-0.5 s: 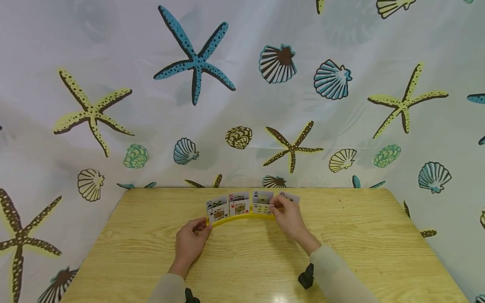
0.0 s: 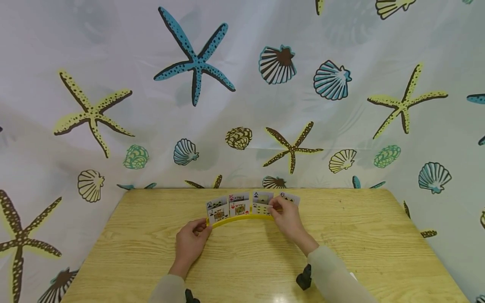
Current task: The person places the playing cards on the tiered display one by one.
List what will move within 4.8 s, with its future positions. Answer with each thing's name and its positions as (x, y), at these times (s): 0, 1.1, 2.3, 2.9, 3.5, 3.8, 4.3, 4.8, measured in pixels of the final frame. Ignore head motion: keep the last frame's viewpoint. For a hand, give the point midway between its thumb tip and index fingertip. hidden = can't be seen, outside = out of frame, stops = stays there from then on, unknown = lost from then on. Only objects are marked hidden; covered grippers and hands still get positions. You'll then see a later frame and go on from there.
right hand: (253, 202) (255, 200) (302, 227) (318, 249) (323, 260) stops

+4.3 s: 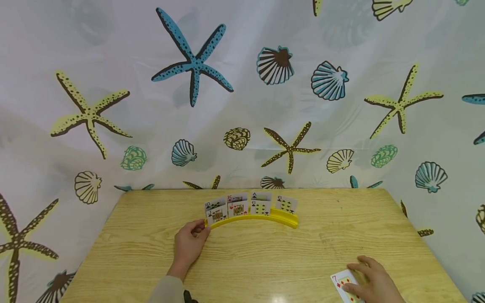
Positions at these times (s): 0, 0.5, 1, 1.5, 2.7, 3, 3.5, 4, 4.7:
seven of diamonds playing card: (348, 287) (348, 287) (348, 287) (348, 287) (318, 246) (309, 235) (300, 226) (291, 218) (286, 213)
right hand: (321, 261) (322, 261) (321, 264) (324, 265) (302, 226) (295, 219) (285, 214) (279, 208) (273, 206)

